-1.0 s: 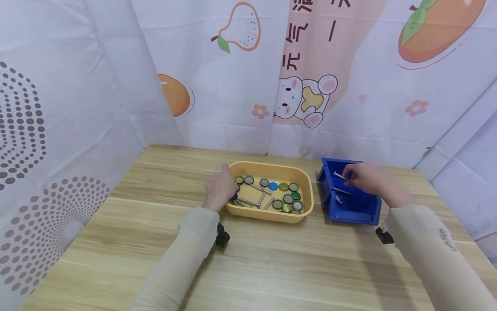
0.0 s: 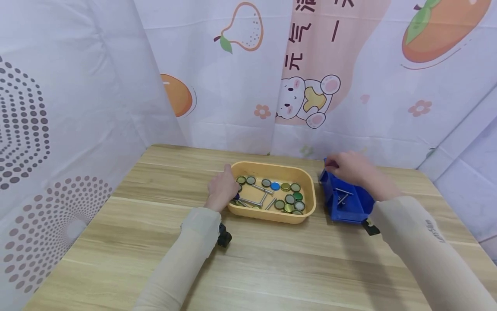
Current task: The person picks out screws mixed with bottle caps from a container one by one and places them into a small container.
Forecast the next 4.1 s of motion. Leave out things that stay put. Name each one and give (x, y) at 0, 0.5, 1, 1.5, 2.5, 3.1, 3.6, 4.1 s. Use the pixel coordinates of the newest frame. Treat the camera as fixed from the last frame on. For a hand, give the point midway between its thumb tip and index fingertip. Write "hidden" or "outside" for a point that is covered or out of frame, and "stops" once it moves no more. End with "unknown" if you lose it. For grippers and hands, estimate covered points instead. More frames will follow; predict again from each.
silver screw: (250, 202) (250, 202) (250, 202) (250, 202) (254, 198) (259, 198) (260, 200) (264, 201)
right hand: (330, 169) (300, 171) (279, 183) (264, 196) (267, 197) (272, 197) stops

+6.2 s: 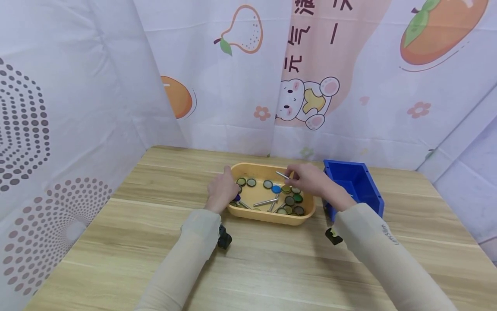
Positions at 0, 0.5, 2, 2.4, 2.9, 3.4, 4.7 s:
silver screw: (283, 175) (299, 165) (340, 180) (341, 187) (353, 189) stops
right hand: (291, 182) (306, 171) (350, 186) (351, 182) (336, 170) (313, 172) (269, 206)

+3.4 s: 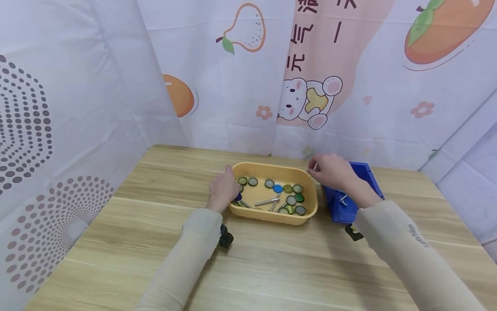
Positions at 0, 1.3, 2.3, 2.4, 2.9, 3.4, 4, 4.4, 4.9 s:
silver screw: (266, 202) (266, 202) (265, 205) (265, 204) (266, 203) (266, 194) (268, 194) (268, 189) (274, 183)
right hand: (315, 172) (271, 205) (271, 208) (271, 208) (274, 209) (273, 198) (275, 199) (275, 194) (281, 188)

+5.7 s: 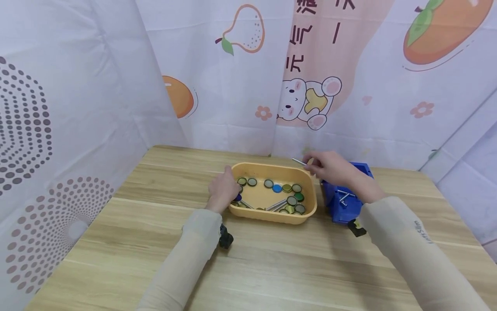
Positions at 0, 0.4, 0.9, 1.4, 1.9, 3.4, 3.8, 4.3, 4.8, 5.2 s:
silver screw: (301, 162) (321, 157) (339, 164) (340, 170) (350, 186) stops
silver screw: (276, 205) (276, 205) (276, 205) (276, 205) (276, 205) (276, 205) (274, 205) (272, 206) (273, 201) (277, 191)
right hand: (309, 168) (330, 164) (350, 169) (350, 173) (350, 170) (276, 207) (278, 210) (279, 211) (280, 206) (283, 200)

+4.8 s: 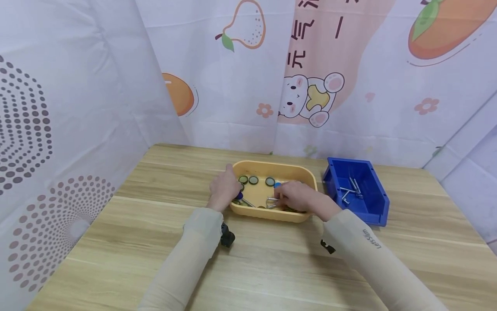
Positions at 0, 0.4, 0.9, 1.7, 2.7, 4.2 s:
silver screw: (274, 200) (278, 190) (283, 182) (298, 169) (338, 162) (347, 190)
right hand: (281, 205) (285, 198) (288, 190) (304, 175) (344, 168) (346, 164)

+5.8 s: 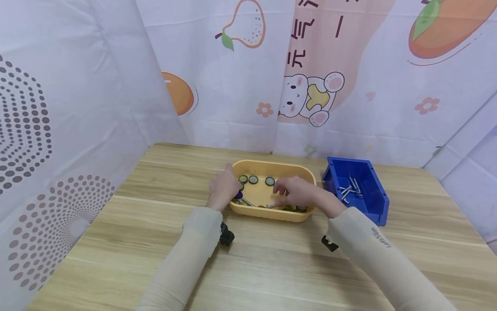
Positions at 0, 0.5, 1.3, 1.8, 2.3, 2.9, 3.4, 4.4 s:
silver screw: (276, 206) (278, 206) (280, 207) (282, 206) (279, 198) (283, 192) (280, 189) (300, 168)
right hand: (279, 200) (282, 207) (293, 209) (291, 210) (287, 206) (290, 201) (286, 197) (306, 176)

